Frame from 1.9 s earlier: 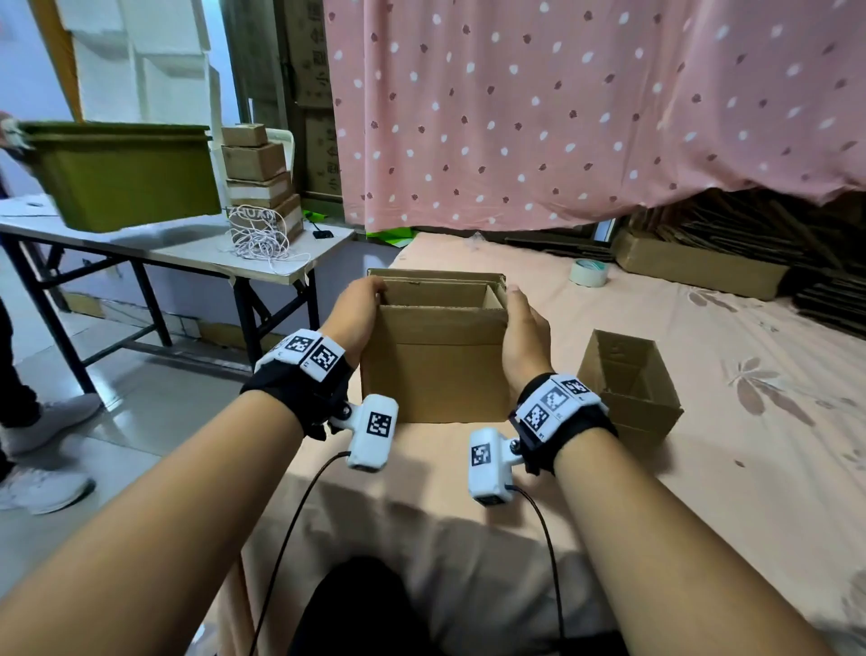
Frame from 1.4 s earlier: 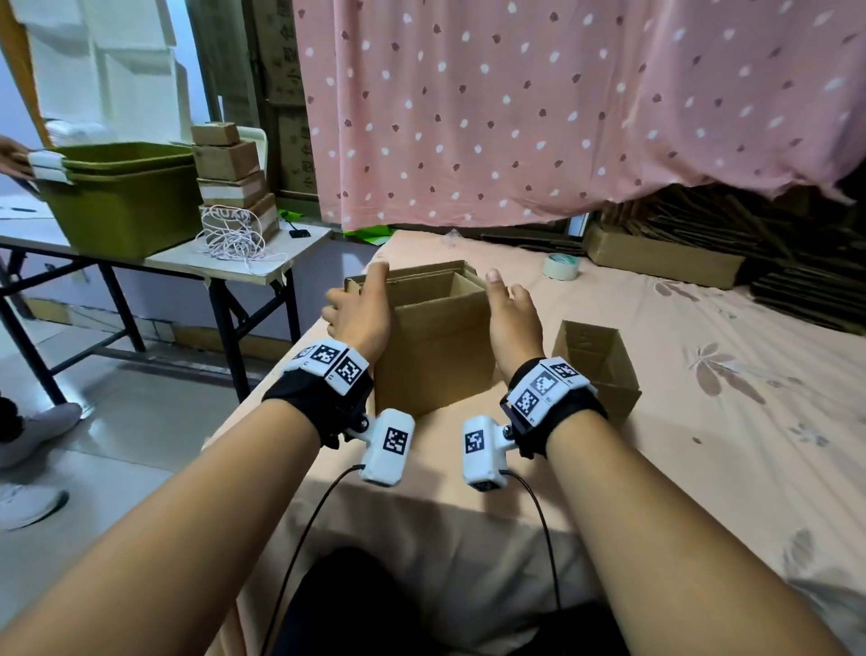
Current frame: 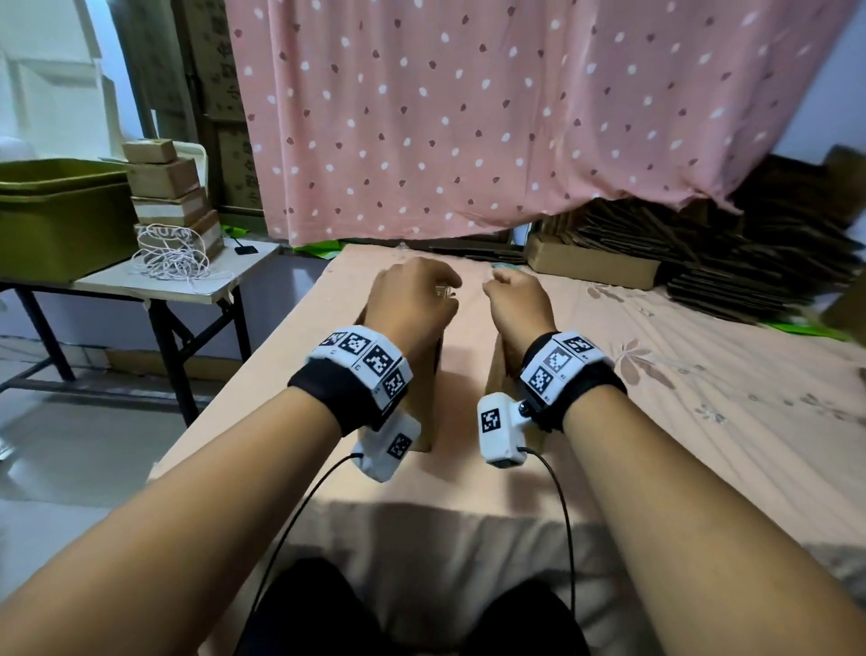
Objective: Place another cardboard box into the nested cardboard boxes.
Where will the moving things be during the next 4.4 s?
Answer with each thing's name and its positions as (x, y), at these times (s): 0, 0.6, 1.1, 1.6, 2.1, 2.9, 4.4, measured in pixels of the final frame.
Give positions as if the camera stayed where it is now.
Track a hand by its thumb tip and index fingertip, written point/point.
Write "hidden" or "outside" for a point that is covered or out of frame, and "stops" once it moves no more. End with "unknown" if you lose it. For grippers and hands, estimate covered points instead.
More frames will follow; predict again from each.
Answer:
large nested cardboard boxes: (417, 379) (395, 366) stops
small open cardboard box: (507, 376) (526, 391) (528, 393) (533, 351) (503, 271) (421, 218) (382, 255)
left hand: (452, 299)/(462, 280) (506, 344)/(487, 325) (504, 368)/(508, 390) (508, 326)/(514, 348) (477, 247)/(485, 264) (402, 194)/(413, 224) (369, 182)/(365, 219)
right hand: (489, 282)/(483, 273) (553, 343)/(541, 345) (547, 364)/(533, 380) (555, 322)/(535, 331) (532, 239)/(512, 253) (469, 181)/(450, 203) (452, 167)/(449, 212)

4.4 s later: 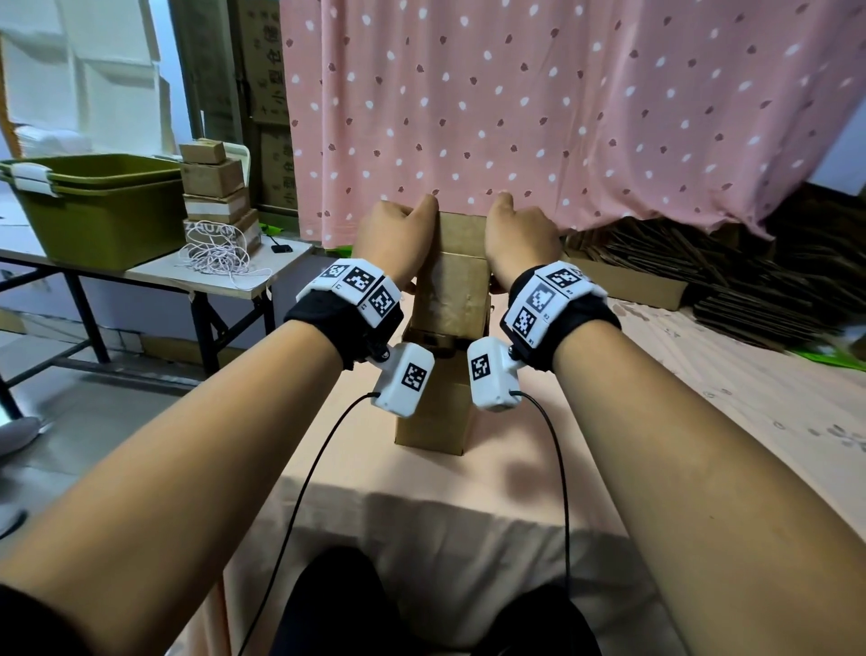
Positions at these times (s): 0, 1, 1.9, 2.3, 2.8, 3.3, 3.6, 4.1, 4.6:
left hand: (434, 203)/(426, 236) (433, 184)/(410, 237) (431, 188)/(407, 248) (439, 200)/(411, 262) (450, 222)/(435, 277) (428, 224)/(426, 271) (419, 229)/(426, 276) (424, 234)/(425, 281) (444, 245)/(450, 267)
right hand: (511, 192)/(501, 232) (507, 191)/(493, 236) (508, 204)/(491, 247) (512, 212)/(499, 250) (503, 206)/(485, 257) (484, 226)/(485, 269) (477, 231)/(486, 270) (483, 242)/(493, 275) (499, 253)/(493, 279)

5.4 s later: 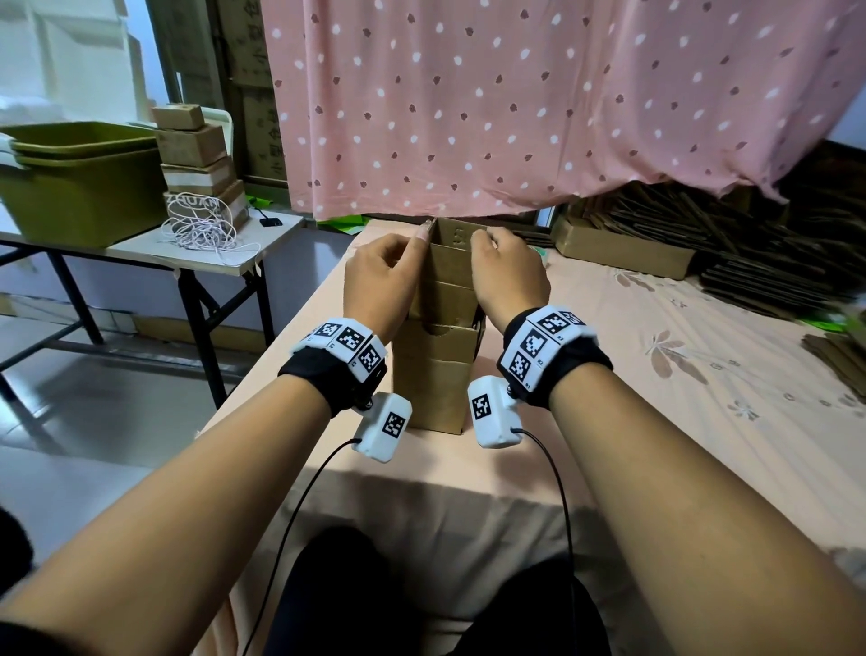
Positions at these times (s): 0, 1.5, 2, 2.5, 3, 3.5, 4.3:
small open cardboard box: (448, 277) (446, 286) (450, 296) (450, 305) stops
left hand: (418, 231)/(427, 256) (422, 268)/(446, 256) (428, 274)/(439, 277) (433, 280)/(436, 286) (425, 303)/(439, 294) (427, 310)/(442, 286) (402, 311)/(401, 272)
right hand: (487, 234)/(477, 256) (475, 262)/(477, 242) (473, 280)/(468, 267) (472, 302)/(459, 287) (471, 301)/(471, 268) (464, 299)/(466, 289) (471, 306)/(469, 299)

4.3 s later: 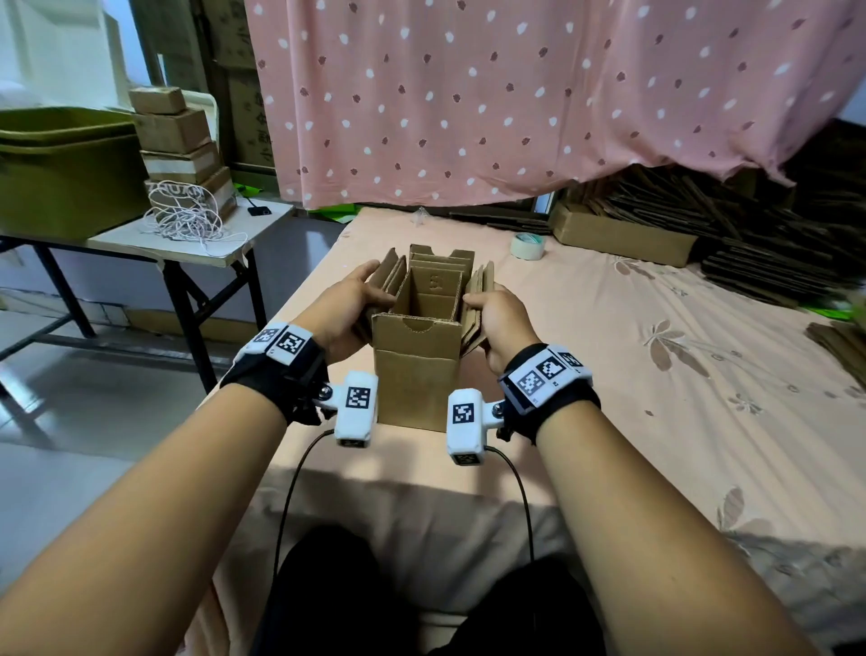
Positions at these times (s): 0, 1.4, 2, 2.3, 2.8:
large nested cardboard boxes: (424, 345) (410, 333) (408, 328) (422, 313) (442, 339)
small open cardboard box: (434, 296) (410, 288) (403, 287) (417, 266) (437, 295)
left hand: (386, 305)/(386, 263) (362, 292)/(366, 286) (332, 266)/(377, 279) (343, 250)/(389, 266) (378, 304)/(412, 324)
right hand: (459, 299)/(457, 291) (480, 290)/(478, 309) (483, 303)/(455, 317) (498, 287)/(468, 298) (517, 337)/(483, 340)

